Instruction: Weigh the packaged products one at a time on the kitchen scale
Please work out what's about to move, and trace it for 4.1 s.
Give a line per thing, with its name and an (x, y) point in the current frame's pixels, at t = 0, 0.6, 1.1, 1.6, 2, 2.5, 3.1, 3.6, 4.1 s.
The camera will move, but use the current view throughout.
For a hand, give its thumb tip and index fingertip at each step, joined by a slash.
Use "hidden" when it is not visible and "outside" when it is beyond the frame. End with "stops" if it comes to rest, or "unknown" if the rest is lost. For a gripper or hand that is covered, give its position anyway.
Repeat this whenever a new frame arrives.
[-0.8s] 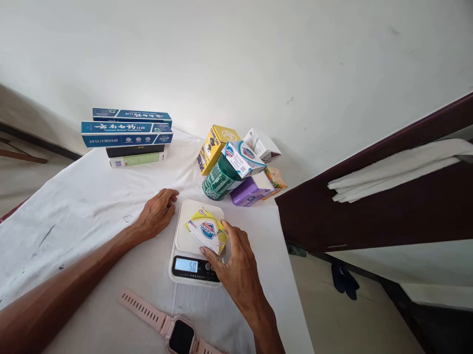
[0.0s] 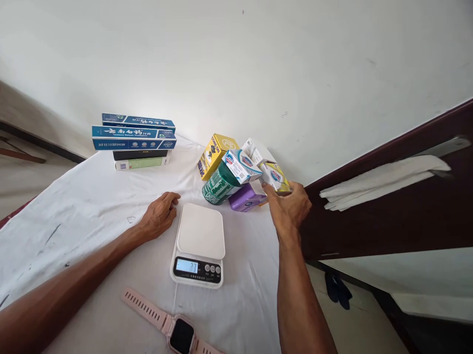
blue toothpaste box: (134, 138) (134, 138) (134, 138) (145, 139) (155, 192) (212, 228) (204, 228) (204, 230) (273, 266)
left hand: (171, 208)/(180, 200) (170, 210)/(180, 201) (141, 151)/(141, 132) (132, 150)/(118, 135) (141, 210)/(125, 187) (189, 241)/(184, 215) (171, 194)/(167, 202) (169, 193)/(167, 202) (171, 197)/(169, 203)
right hand: (265, 185)/(282, 182) (269, 201)/(287, 193) (201, 274)/(202, 293) (236, 272)/(239, 293) (261, 260)/(265, 283) (266, 261)/(270, 282) (219, 244)/(232, 225) (193, 237)/(202, 220) (277, 277)/(285, 273)

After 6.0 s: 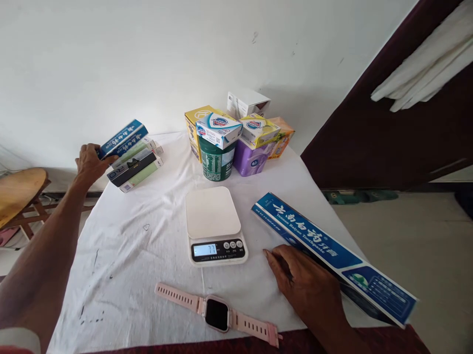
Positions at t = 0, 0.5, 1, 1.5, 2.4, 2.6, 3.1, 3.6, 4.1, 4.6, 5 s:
blue toothpaste box: (121, 141) (183, 196) (198, 210) (191, 212) (267, 228) (332, 237) (334, 239) stops
black and white R&O charcoal box: (132, 167) (132, 167) (132, 167) (132, 167) (132, 167) (132, 167) (132, 167) (132, 167) (133, 164) (135, 166) (158, 198)
white digital kitchen scale: (214, 224) (214, 224) (214, 224) (214, 224) (214, 224) (214, 224) (214, 224) (214, 224) (215, 226) (206, 231) (207, 234)
left hand: (119, 155)/(102, 148) (163, 215)/(153, 194) (176, 216)/(172, 196) (148, 197)/(156, 200) (153, 198)/(158, 202) (154, 199)/(158, 202) (155, 199)/(159, 202) (136, 188)/(131, 178) (134, 173)/(121, 159) (134, 175)/(129, 167) (152, 206)/(147, 192)
right hand: (268, 251)/(275, 261) (268, 252)/(276, 264) (266, 253)/(274, 265) (238, 231)/(242, 232) (248, 233)/(263, 210) (301, 240)/(324, 217) (299, 237)/(319, 222) (262, 270)/(261, 266) (232, 225)/(236, 204) (222, 231)/(224, 206) (237, 220)/(235, 207)

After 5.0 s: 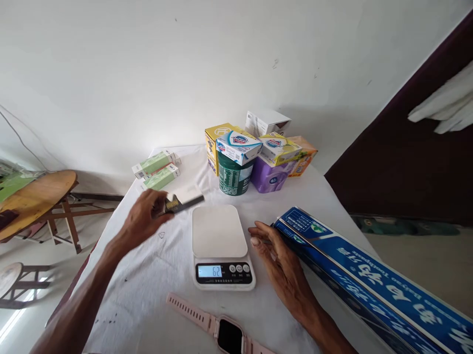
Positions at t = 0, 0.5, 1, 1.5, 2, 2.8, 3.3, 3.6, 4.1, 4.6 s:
black and white R&O charcoal box: (176, 206) (212, 237) (214, 236) (285, 239) (377, 266) (373, 268) stops
light green toothpaste box: (152, 164) (152, 164) (152, 164) (152, 164) (152, 164) (152, 164) (167, 181) (178, 193) (202, 221) (218, 221)
left hand: (170, 214)/(167, 200) (204, 252)/(201, 221) (204, 246)/(201, 217) (267, 246)/(278, 222) (350, 265)/(370, 236) (173, 168)/(159, 150) unknown
right hand: (254, 237)/(252, 224) (268, 266)/(275, 286) (264, 274)/(272, 294) (260, 275)/(266, 289) (264, 272)/(275, 293) (265, 269)/(274, 291) (265, 267)/(274, 290) (264, 268)/(271, 289) (259, 271)/(266, 284) (260, 270)/(266, 284)

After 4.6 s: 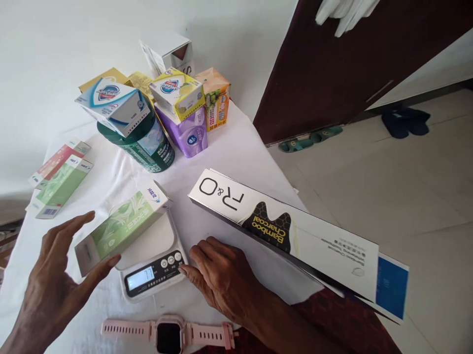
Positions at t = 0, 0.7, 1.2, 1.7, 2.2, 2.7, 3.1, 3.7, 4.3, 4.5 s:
light green toothpaste box: (122, 229) (130, 222) (205, 294) (274, 276) (261, 265) stops
light green toothpaste box: (62, 186) (62, 186) (62, 186) (62, 186) (62, 186) (61, 184) (67, 187) (145, 224) (138, 229) (143, 222)
pink smartwatch: (169, 336) (169, 336) (169, 336) (169, 336) (161, 337) (123, 342) stops
left hand: (114, 253)/(97, 213) (130, 253)/(112, 214) (162, 308)/(175, 279) (228, 285)/(251, 264) (66, 247)/(68, 224) (53, 198)/(30, 184) (62, 206)/(45, 196) (123, 261)/(115, 230) (122, 261)/(112, 222) (138, 256)/(126, 224)
right hand: (179, 265)/(192, 270) (219, 287)/(227, 311) (302, 346)/outside outside outside/(162, 333) outside/(124, 336) (159, 332)/(173, 343) (158, 337)/(174, 346) (160, 331)/(176, 343) (157, 339)/(175, 341)

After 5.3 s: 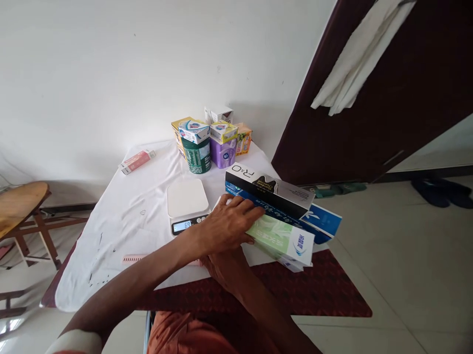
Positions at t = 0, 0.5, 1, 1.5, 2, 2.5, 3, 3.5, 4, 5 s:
pink toothpaste box: (137, 161) (137, 161) (141, 159) (148, 168) (189, 192) (186, 194) (189, 193) (272, 224) (271, 221) (191, 184)
left hand: (253, 242)/(262, 214) (192, 189)/(191, 172) (143, 165)/(133, 158) (147, 175)/(139, 168) (180, 204)/(178, 188) (186, 195)/(180, 174) (188, 201)/(182, 191) (261, 240)/(259, 210) (235, 219)/(235, 187) (188, 199)/(186, 180)
right hand: (197, 247)/(198, 232) (198, 246)/(205, 255) unknown

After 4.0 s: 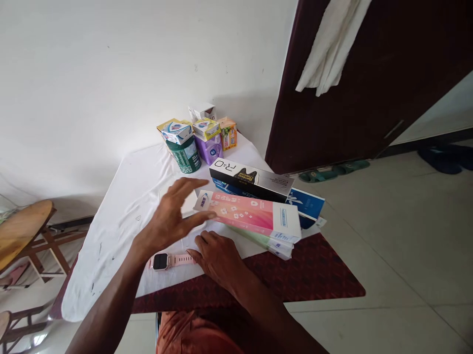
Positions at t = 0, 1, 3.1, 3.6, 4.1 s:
light green toothpaste box: (255, 237) (255, 237) (255, 237) (255, 237) (262, 229)
pink toothpaste box: (246, 213) (174, 187) (134, 171) (130, 173) (130, 173)
left hand: (214, 216)/(211, 184) (172, 201)/(169, 183) (132, 176)/(127, 172) (196, 191)/(192, 177) (238, 232)/(240, 205)
right hand: (190, 250)/(197, 245) (187, 248)/(198, 250) (176, 251)/(179, 253) (175, 259)/(181, 268) (176, 261)/(180, 268)

